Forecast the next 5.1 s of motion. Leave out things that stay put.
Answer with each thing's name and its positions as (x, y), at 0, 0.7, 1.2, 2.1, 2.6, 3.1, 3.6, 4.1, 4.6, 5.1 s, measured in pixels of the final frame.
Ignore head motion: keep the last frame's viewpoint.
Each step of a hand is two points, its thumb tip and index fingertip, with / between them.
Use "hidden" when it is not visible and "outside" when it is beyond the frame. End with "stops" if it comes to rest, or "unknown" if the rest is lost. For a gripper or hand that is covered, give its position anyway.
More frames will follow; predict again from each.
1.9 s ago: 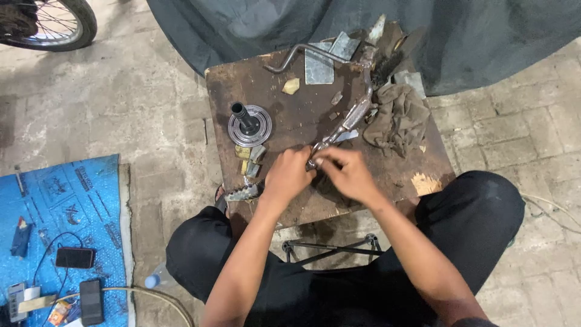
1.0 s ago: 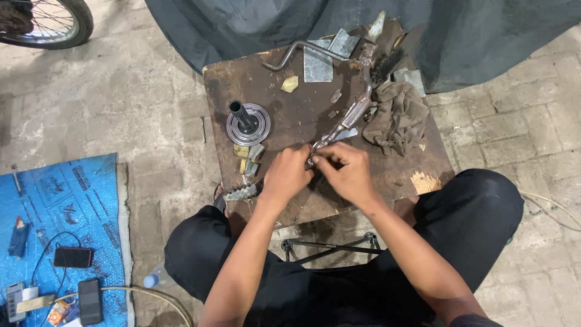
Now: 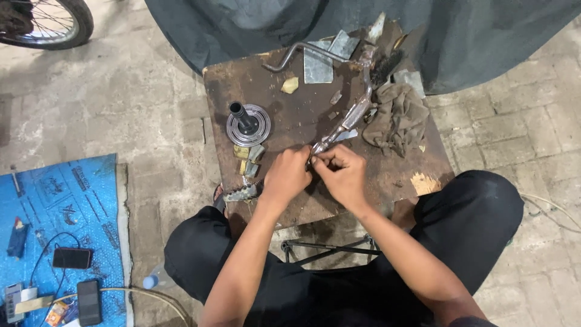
left hand: (304, 171)/(306, 155) (307, 172)/(307, 161) (303, 171)/(306, 163) (304, 173)/(305, 162) (303, 170)/(303, 168) (305, 169)/(300, 165) (314, 173)/(304, 167) (312, 172)/(303, 171) (309, 170)/(302, 167) (313, 173)/(306, 166)
right hand: (316, 160)/(316, 158) (320, 154)/(321, 156) (319, 173)/(318, 161) (318, 182)/(321, 153) (330, 173)/(331, 148) (328, 163)/(324, 144) (329, 148)/(328, 150) (317, 162)/(322, 163) (316, 167)/(317, 165) (322, 153)/(320, 153)

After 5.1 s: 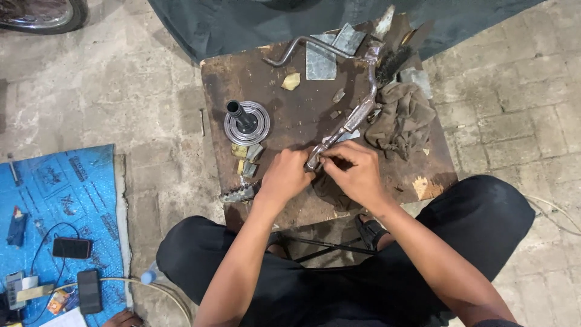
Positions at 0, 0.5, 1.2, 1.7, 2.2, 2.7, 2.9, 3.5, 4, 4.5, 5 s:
left hand: (313, 176)/(306, 167) (312, 174)/(306, 163) (323, 165)/(323, 147) (326, 162)/(327, 151) (323, 158)/(324, 154) (323, 160)/(324, 159) (323, 158)/(323, 158) (314, 170)/(316, 144) (316, 177)/(311, 160) (321, 179)/(311, 164) (321, 177)/(311, 159)
right hand: (323, 157)/(322, 156) (327, 153)/(322, 146) (329, 156)/(331, 149) (328, 162)/(333, 155) (328, 162)/(332, 151) (327, 163)/(328, 160) (325, 162)/(327, 160) (328, 151)/(324, 151) (318, 165)/(319, 167) (327, 158)/(325, 160) (314, 160)/(313, 162)

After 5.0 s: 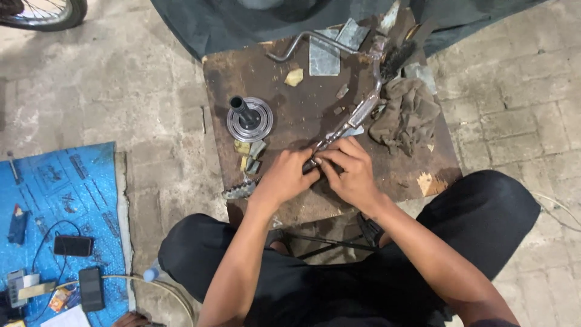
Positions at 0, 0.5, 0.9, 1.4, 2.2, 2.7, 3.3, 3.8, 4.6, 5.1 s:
small folded piece of sandpaper: (318, 159) (322, 152) (325, 146) (329, 139) hidden hidden hidden hidden hidden hidden
right hand: (318, 155)/(317, 158) (319, 156)/(318, 157) (327, 147)/(325, 150) (330, 143)/(328, 144) (327, 152)/(325, 157) (319, 161)/(319, 165) (329, 161)/(327, 162) (321, 161)/(321, 166) (324, 160)/(322, 163) (328, 159)/(326, 162)

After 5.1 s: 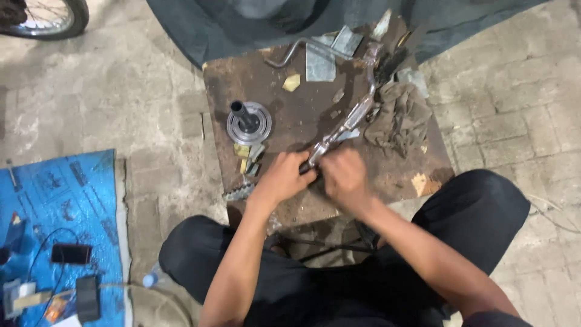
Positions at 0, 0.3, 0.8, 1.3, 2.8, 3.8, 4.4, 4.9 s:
left hand: (319, 177)/(311, 159) (320, 177)/(310, 160) (319, 177)/(309, 159) (321, 179)/(312, 161) (322, 177)/(311, 160) (320, 182)/(313, 169) stops

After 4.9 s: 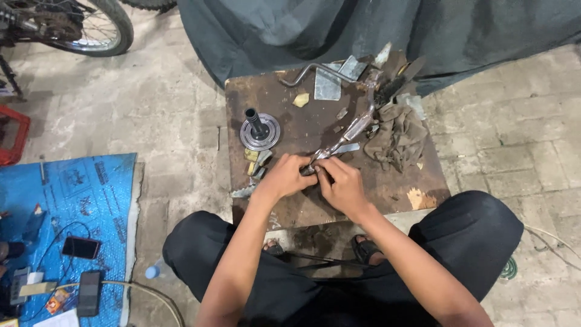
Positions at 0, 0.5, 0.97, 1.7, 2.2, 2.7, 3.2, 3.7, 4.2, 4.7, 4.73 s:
small folded piece of sandpaper: (317, 166) (323, 158) (324, 154) (319, 164) (320, 159) (321, 154) (324, 154) (322, 158) (318, 163) (323, 156) (323, 156)
left hand: (323, 181)/(315, 174) (320, 180)/(309, 175) (318, 181)/(309, 175) (323, 181)/(311, 165) (322, 178)/(312, 168) (320, 178)/(310, 163) (319, 181)/(309, 169) stops
right hand: (317, 168)/(315, 167) (322, 162)/(319, 162) (322, 158)/(321, 159) (319, 164)/(316, 164) (319, 167)/(317, 168) (322, 156)/(319, 157) (326, 154)/(322, 155) (323, 160)/(318, 159) (318, 165)/(315, 166) (326, 154)/(322, 155) (323, 157)/(320, 158)

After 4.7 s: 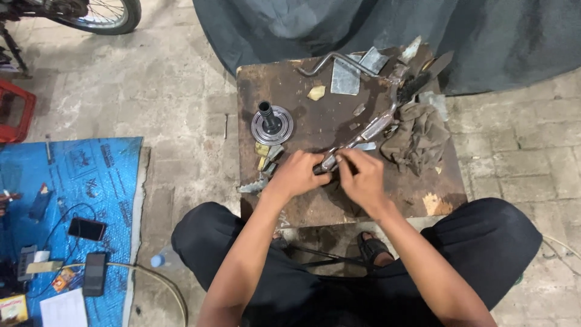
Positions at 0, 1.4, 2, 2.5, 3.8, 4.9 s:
right hand: (338, 157)/(334, 158) (336, 156)/(334, 156) (340, 155)/(336, 156) (332, 161)/(329, 160) (341, 155)/(338, 155) (347, 166)/(337, 158)

